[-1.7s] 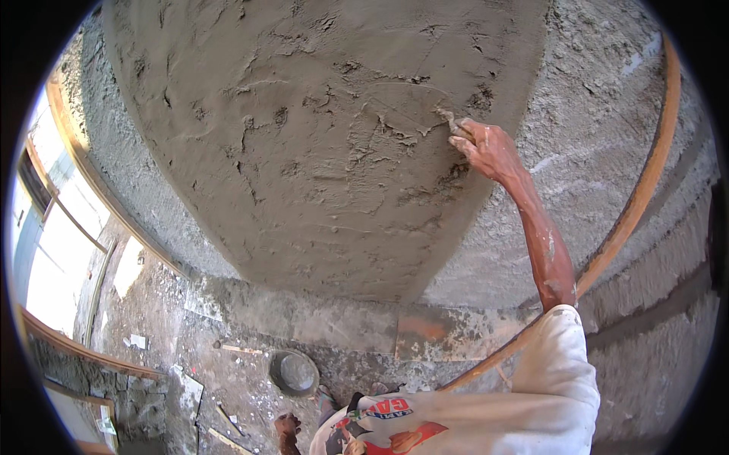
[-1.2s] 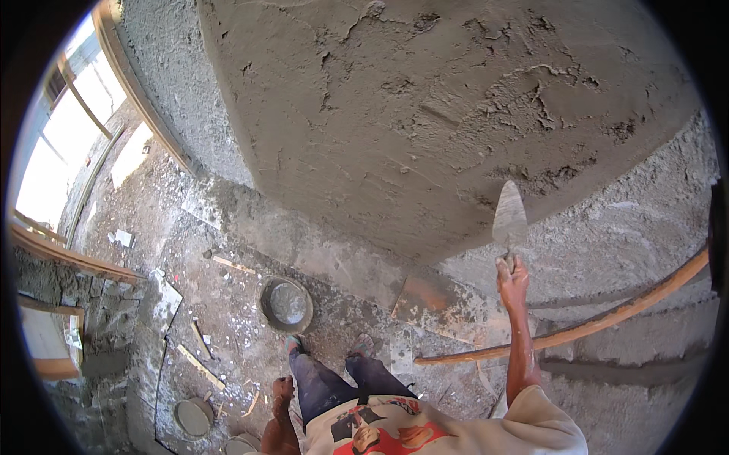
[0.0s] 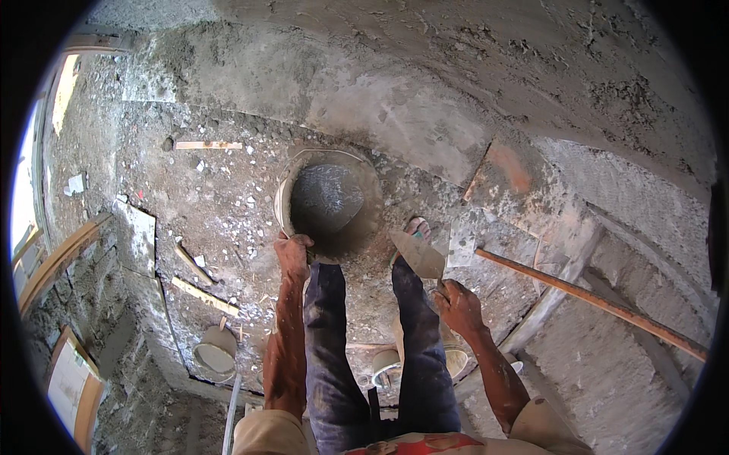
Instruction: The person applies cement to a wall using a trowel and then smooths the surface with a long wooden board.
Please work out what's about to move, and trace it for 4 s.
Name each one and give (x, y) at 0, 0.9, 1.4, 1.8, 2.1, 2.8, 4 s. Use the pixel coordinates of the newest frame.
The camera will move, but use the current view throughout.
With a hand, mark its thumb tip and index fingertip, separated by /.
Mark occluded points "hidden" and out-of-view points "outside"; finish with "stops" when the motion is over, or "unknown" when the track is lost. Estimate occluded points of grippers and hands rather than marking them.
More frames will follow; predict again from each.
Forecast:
pointed metal trowel: (423, 259) (485, 359) (633, 397) hidden (713, 205) hidden (659, 240)
white cement bucket with wire handle: (328, 200) (558, 377) (571, 350) (435, 364) (383, 392) (394, 379) (495, 362)
left hand: (310, 240)/(305, 226) (505, 423)/(511, 411) (504, 413)/(501, 412) (382, 414)/(372, 414) (348, 433)/(340, 432) (356, 426)/(345, 419) (430, 413)/(431, 420)
right hand: (438, 294)/(446, 286) (511, 366)/(514, 349) (647, 394)/(651, 369) unknown

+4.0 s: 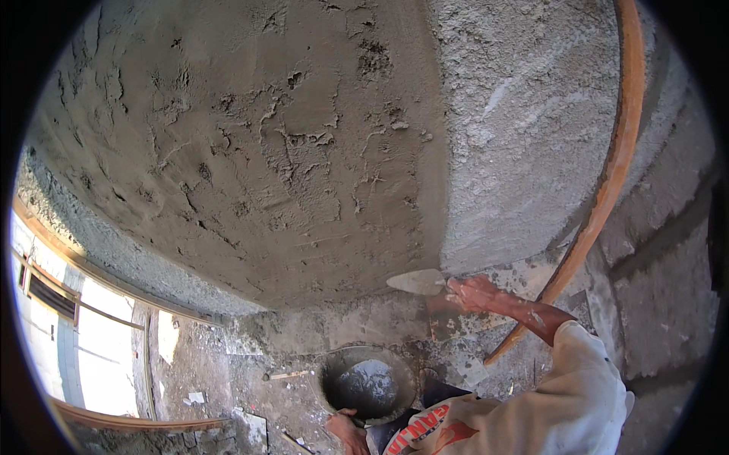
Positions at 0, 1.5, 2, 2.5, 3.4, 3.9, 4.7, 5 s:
pointed metal trowel: (423, 282) (282, 284) (289, 239) (235, 179) (378, 357) (399, 370) (386, 36) (391, 147)
white cement bucket with wire handle: (366, 384) (322, 412) (319, 432) (326, 417) (350, 372) (382, 353) (354, 405) (348, 407)
left hand: (350, 413)/(347, 413) (319, 438)/(314, 435) outside (316, 444)/(320, 441) (335, 394)/(328, 388) (355, 380)/(347, 367) (338, 426)/(341, 424) (343, 425)/(342, 427)
right hand: (449, 297)/(452, 286) (303, 279)/(315, 280) (314, 249)/(315, 238) (265, 186)/(266, 173) (399, 372)/(402, 370) (425, 372)/(429, 360) (459, 93)/(477, 86) (440, 153)/(446, 141)

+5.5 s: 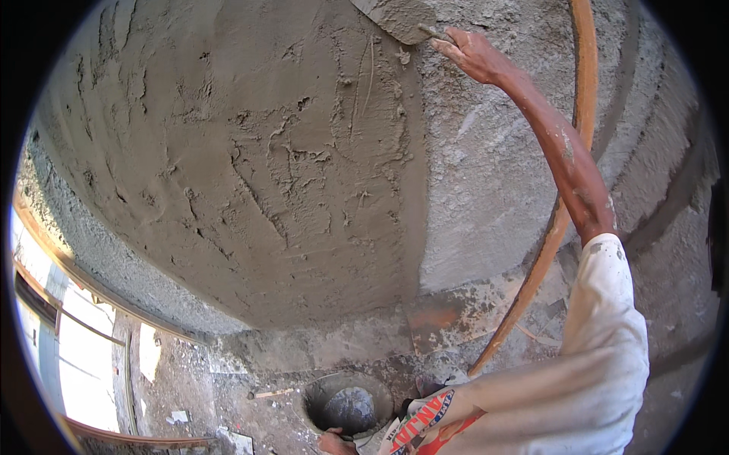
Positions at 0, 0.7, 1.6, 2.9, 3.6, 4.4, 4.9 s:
pointed metal trowel: (401, 18) (405, 342) (393, 374) (414, 186) (396, 364) (382, 368) (386, 315)
white cement bucket with wire handle: (347, 405) (385, 373) (376, 374) (374, 380) (376, 349) (360, 405) (354, 408)
left hand: (331, 431)/(334, 431) (362, 396)/(358, 391) (364, 409)/(353, 403) (365, 408)/(356, 406) (363, 360)/(356, 363) (358, 434)/(345, 432) (348, 433)/(338, 430)
right hand: (434, 50)/(448, 47) (435, 341)/(434, 333) (423, 364)/(422, 355) (447, 221)/(444, 211) (423, 360)/(425, 356) (403, 349)/(405, 348) (411, 326)/(411, 318)

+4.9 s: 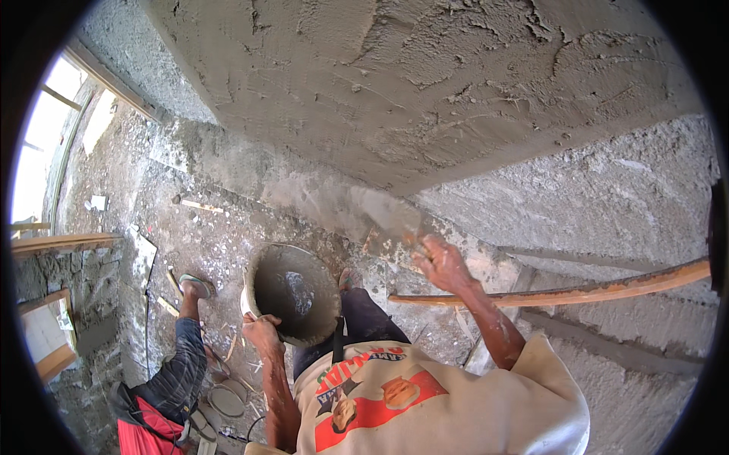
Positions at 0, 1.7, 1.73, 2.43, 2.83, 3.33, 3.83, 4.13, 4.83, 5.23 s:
pointed metal trowel: (396, 220) (417, 190) (425, 180) (405, 196) (464, 156) (399, 143) (353, 188) (316, 211) (296, 241) (291, 234)
white cement bucket with wire handle: (292, 295) (284, 281) (284, 286) (295, 242) (301, 213) (303, 215) (299, 216) (302, 222) (288, 228) (268, 235)
left hand: (271, 322)/(263, 313) (267, 308)/(256, 297) (267, 311)/(255, 301) (275, 254)/(271, 251) (283, 208)/(278, 212) (287, 200)/(279, 208) (291, 204)/(282, 210) (304, 219)/(295, 221) (277, 228)/(272, 228) (250, 242)/(244, 240)
right hand: (416, 254)/(418, 242) (434, 213)/(434, 218) (444, 206)/(443, 211) (409, 216)/(418, 214) (469, 181)/(478, 188) (402, 166)/(408, 167) (360, 204)/(369, 201) (324, 225)/(324, 220) (308, 247)/(312, 240) (314, 234)/(316, 231)

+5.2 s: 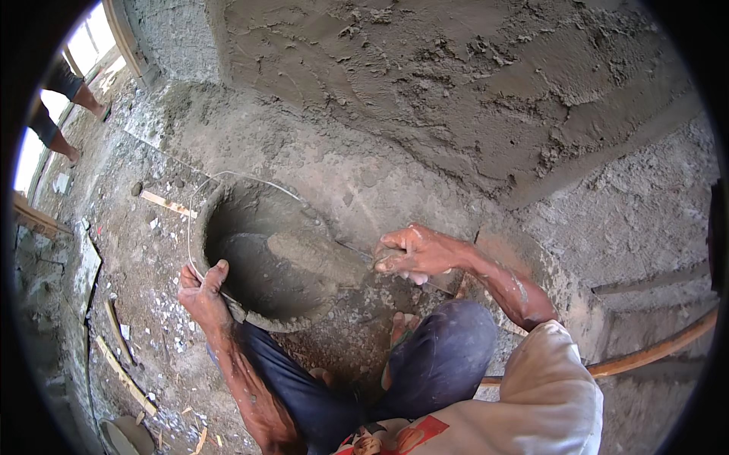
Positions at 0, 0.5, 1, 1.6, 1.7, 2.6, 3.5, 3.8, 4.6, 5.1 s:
pointed metal trowel: (328, 258) (460, 94) (428, 91) (368, 120) (302, 214) (272, 304) (468, 137) (426, 167) (534, 102) (438, 177)
white cement bucket with wire handle: (270, 254) (251, 255) (251, 260) (249, 264) (254, 262) (259, 267) (270, 272) stops
left hand: (223, 262)/(210, 256) (219, 260)/(207, 265) (216, 268)/(207, 271) (236, 270)/(225, 271) (240, 275)/(229, 272) (234, 278)/(223, 279) (227, 289)/(214, 282) (228, 285)/(214, 274) (218, 288)/(204, 274) (223, 287)/(207, 274)
right hand: (387, 262)/(387, 258) (472, 149)/(475, 151) (450, 132)/(457, 126) (409, 173)/(407, 163) (347, 227)/(340, 214) (301, 308)/(297, 297) (483, 172)/(479, 178) (444, 205)/(451, 200) (547, 151)/(549, 146) (454, 209)/(460, 202)

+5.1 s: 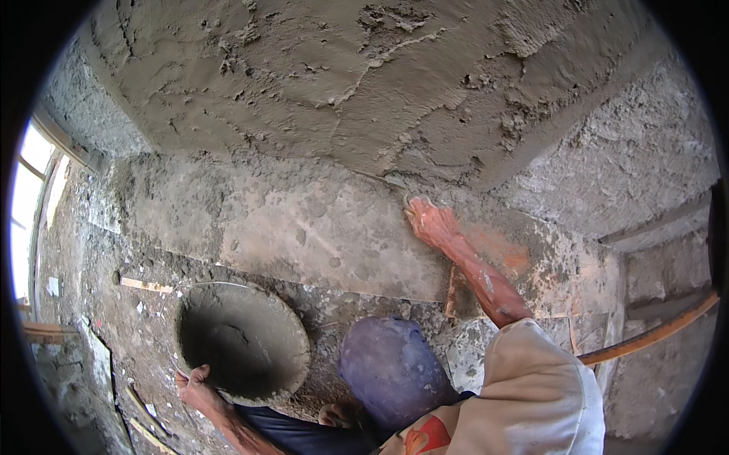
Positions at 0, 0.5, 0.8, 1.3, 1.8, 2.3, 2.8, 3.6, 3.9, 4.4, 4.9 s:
pointed metal trowel: (386, 182) (486, 126) (280, 305) (270, 331) (277, 367) (334, 319) (477, 185) (498, 173) (416, 191) (485, 157) (420, 188)
white cement bucket with wire handle: (241, 342) (243, 342) (256, 334) (265, 346) (247, 351) (249, 350) (251, 339) (249, 345) (249, 342) (247, 346) (252, 338)
left hand: (206, 371)/(189, 362) (208, 371)/(193, 363) (225, 362)/(212, 356) (250, 375)/(235, 361) (229, 371)/(214, 364) (221, 383)/(202, 377) (206, 359)/(201, 358) (201, 370)/(198, 369) (201, 365)/(197, 367) (199, 371)/(196, 366) (208, 360)/(203, 358)
right hand: (415, 211)/(419, 201) (500, 181)/(507, 175) (327, 306)/(318, 291) (308, 344)/(307, 340) (304, 369)/(298, 353) (381, 315)/(377, 308) (491, 232)/(492, 228) (507, 221)/(510, 207) (449, 229)/(447, 215) (522, 195)/(521, 177) (458, 217)/(459, 204)

